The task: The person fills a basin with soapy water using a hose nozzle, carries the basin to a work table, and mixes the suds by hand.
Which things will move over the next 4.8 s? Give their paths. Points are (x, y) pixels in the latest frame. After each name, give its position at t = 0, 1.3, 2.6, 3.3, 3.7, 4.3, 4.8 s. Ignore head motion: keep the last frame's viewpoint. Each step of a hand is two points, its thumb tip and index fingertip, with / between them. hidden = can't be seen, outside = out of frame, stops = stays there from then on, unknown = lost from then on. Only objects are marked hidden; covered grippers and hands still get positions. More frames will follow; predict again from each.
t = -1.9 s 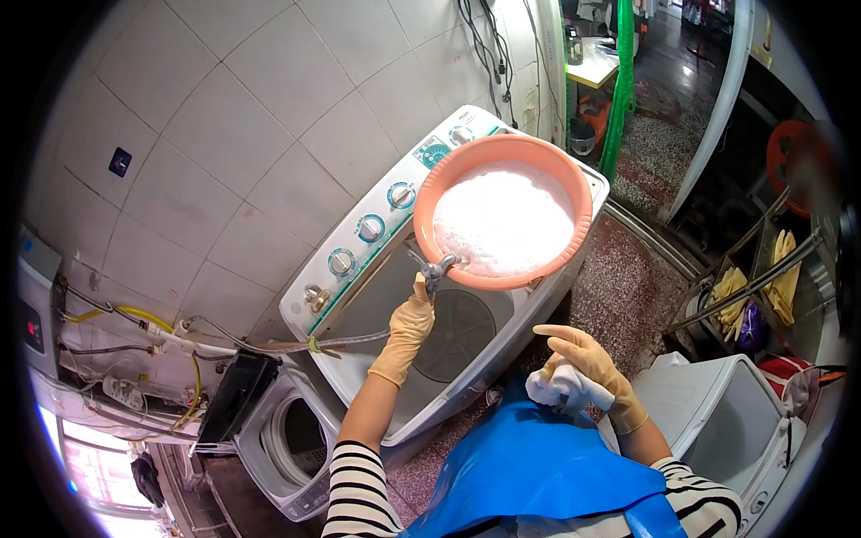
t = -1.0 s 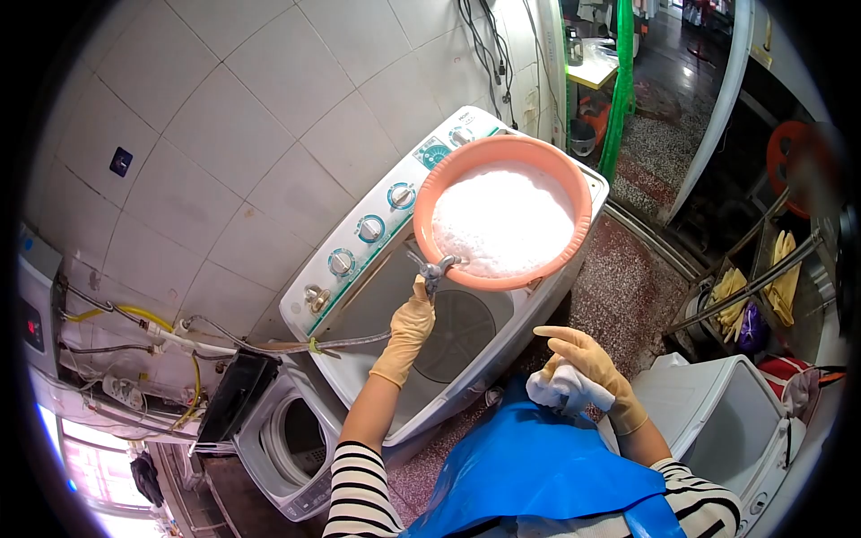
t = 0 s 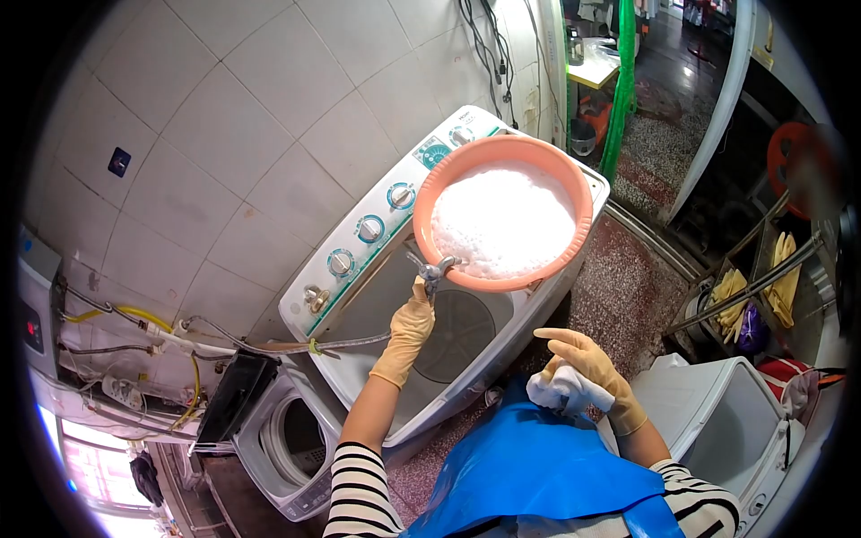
metal hose nozzle: (433, 273) hidden (428, 271) (139, 265) (93, 295) (103, 328) hidden
white cloth: (566, 391) (439, 309) (490, 345) (478, 416) (412, 454) (375, 423) (489, 385)
left hand: (431, 299)/(418, 281) (438, 302)/(437, 292) (434, 294)/(419, 281) (173, 241)/(187, 239) (110, 272)/(110, 273) (148, 302)/(153, 298) (454, 374)/(464, 371)
right hand: (556, 345)/(540, 339) (404, 289)/(415, 258) (452, 323)/(447, 262) (438, 388)/(438, 352) (379, 427)/(390, 388) (378, 396)/(369, 367) (546, 388)/(521, 384)

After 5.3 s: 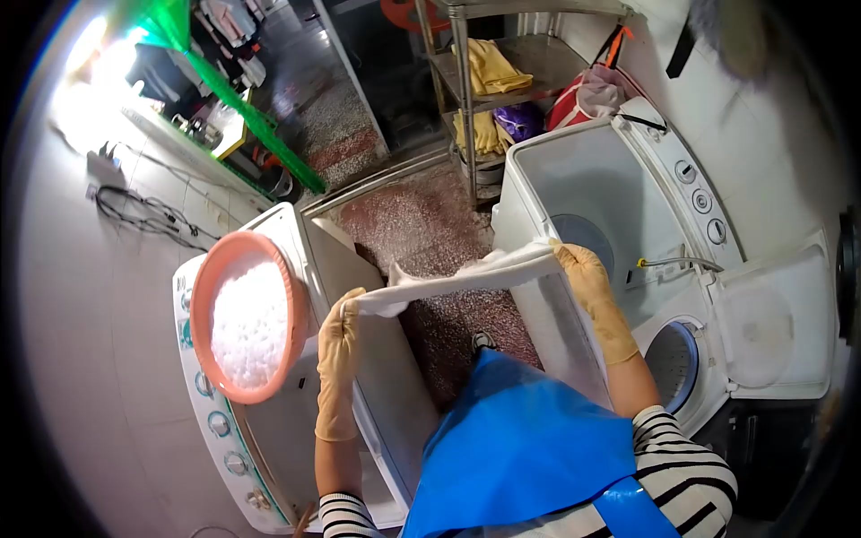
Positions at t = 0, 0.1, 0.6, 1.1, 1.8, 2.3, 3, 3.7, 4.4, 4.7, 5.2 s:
orange plastic basin: (248, 317) (248, 317) (248, 317) (248, 317) (247, 316) (229, 288) (281, 102) (283, 65) (281, 23) (298, 8) outside
white cloth: (457, 281) (466, 253) (521, 144) hidden hidden hidden hidden hidden hidden hidden hidden
left hand: (352, 300)/(358, 295) (363, 267)/(369, 263) (400, 96)/(388, 100) (310, 259)/(258, 223) (213, 409)/(231, 392) (165, 356)/(198, 357) (230, 128)/(237, 131) (246, 70)/(250, 78) (250, 27)/(257, 33) (272, 6)/(279, 11) outside
right hand: (555, 246)/(551, 248) (561, 236)/(556, 242) (621, 97)/(630, 108) (480, 172)/(478, 160) (233, 217)/(244, 232) (228, 211)/(244, 230) (305, 57)/(316, 62) (302, 36)/(314, 42) (295, 0)/(301, 7) outside outside

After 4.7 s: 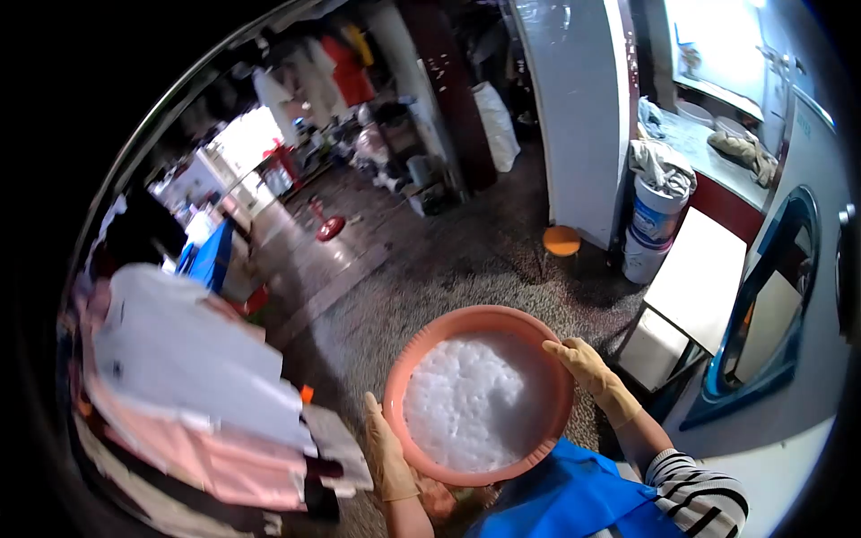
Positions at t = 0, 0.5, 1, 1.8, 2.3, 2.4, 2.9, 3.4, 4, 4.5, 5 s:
orange plastic basin: (478, 395) (433, 175) (444, 100) (514, 61) (536, 54) (535, 54) (534, 47) (579, 50) (653, 59) (689, 67) (705, 77)
left hand: (364, 397)/(394, 402) (366, 204)/(382, 217) (411, 109)/(420, 117) (507, 64)/(511, 69) (534, 57)/(536, 61) (535, 57)/(537, 62) (552, 48)/(552, 54) (596, 53)/(597, 58) (661, 64)/(662, 70) (680, 67)/(682, 73) (711, 77)/(711, 83)
right hand: (550, 345)/(552, 359) (478, 171)/(487, 187) (481, 115)/(485, 123) (544, 74)/(545, 79) (551, 70)/(554, 71) (548, 65)/(550, 70) (540, 63)/(542, 68) (587, 64)/(588, 70) (663, 75)/(664, 80) (704, 88)/(704, 93) (706, 96)/(706, 105)

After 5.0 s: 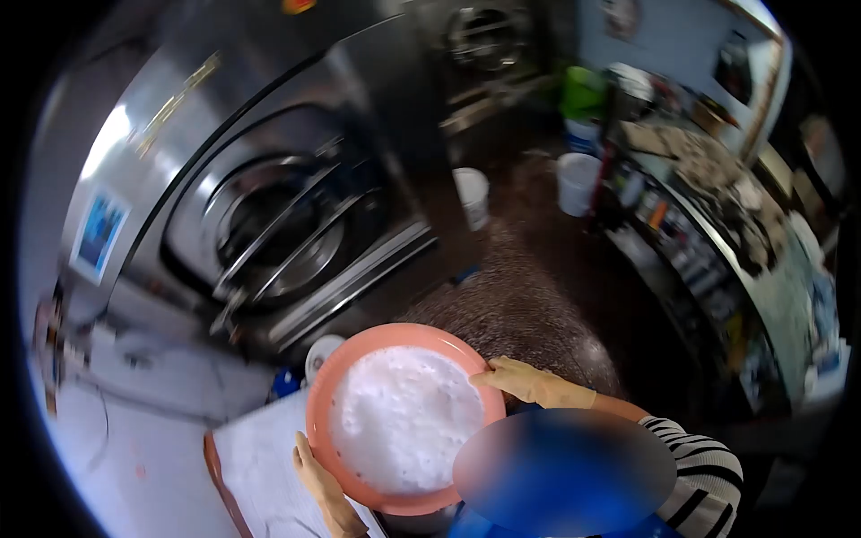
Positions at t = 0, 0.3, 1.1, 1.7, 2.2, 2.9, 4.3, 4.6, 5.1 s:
orange plastic basin: (405, 418) (486, 316) (579, 136) (572, 116) (623, 118) (707, 170) (657, 136) stops
brown padded jacket: (720, 188) (720, 188) (720, 188) (720, 188) (716, 173) (765, 235) (752, 224) stops
left hand: (297, 438)/(312, 436) (380, 293)/(389, 299) (527, 104)/(531, 113) (539, 80)/(539, 88) (593, 73)/(592, 83) (681, 116)/(684, 130) (613, 83)/(616, 99) (627, 64)/(641, 70) (662, 68)/(676, 71)
right hand: (472, 380)/(481, 378) (569, 298)/(572, 302) (632, 115)/(628, 130) (620, 120)/(616, 122) (670, 131)/(666, 135) (752, 197)/(745, 195) (704, 142)/(709, 148) (715, 157)/(720, 163) (725, 176)/(729, 187)

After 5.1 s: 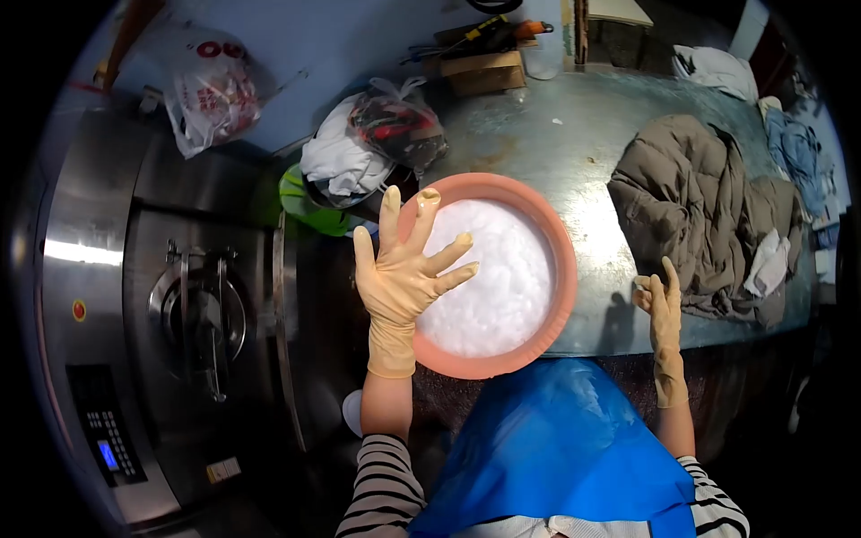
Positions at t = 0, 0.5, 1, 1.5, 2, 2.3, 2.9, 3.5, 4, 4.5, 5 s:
left hand: (360, 228)/(392, 188) (501, 302)/(529, 227) (554, 353)/(572, 270) (404, 226)/(483, 187) (535, 234)/(548, 219) (525, 251)/(498, 220) (519, 286)/(518, 269) (479, 278)/(476, 279) (467, 272)/(463, 266) (472, 266)/(472, 267) (460, 261)/(460, 267)
right hand: (655, 277)/(663, 260) (646, 321)/(659, 303) (562, 326)/(565, 297) (473, 345)/(474, 352) (512, 296)/(508, 293) (646, 317)/(633, 310) (640, 346)/(628, 341) (653, 349)/(641, 345) (648, 341)/(636, 336) (644, 331)/(634, 327) (641, 325)/(631, 321)

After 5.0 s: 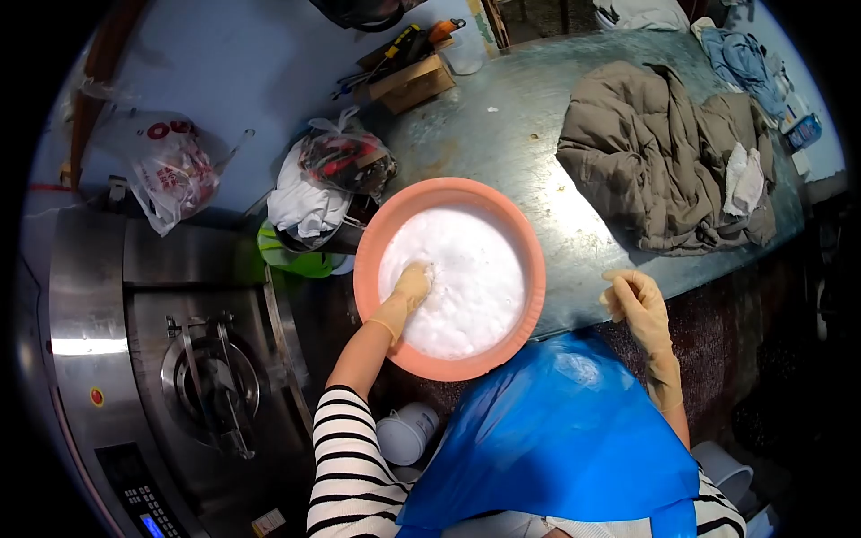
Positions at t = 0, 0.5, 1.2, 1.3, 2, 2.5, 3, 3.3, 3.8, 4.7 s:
left hand: (433, 269)/(435, 275) (428, 276)/(432, 268) (472, 274)/(469, 248) (478, 281)/(475, 259) (444, 293)/(446, 293) (445, 299)/(446, 292) (444, 296)/(444, 293) (448, 283)/(449, 269) (453, 323)/(453, 297) (452, 313)/(450, 290)
right hand: (617, 280)/(607, 280) (612, 280)/(603, 279) (600, 282)/(591, 280) (598, 282)/(590, 280) (597, 286)/(589, 283) (585, 283)/(578, 280) (573, 289)/(567, 285) (569, 293)/(565, 290) (572, 296)/(567, 295) (569, 302)/(564, 299)

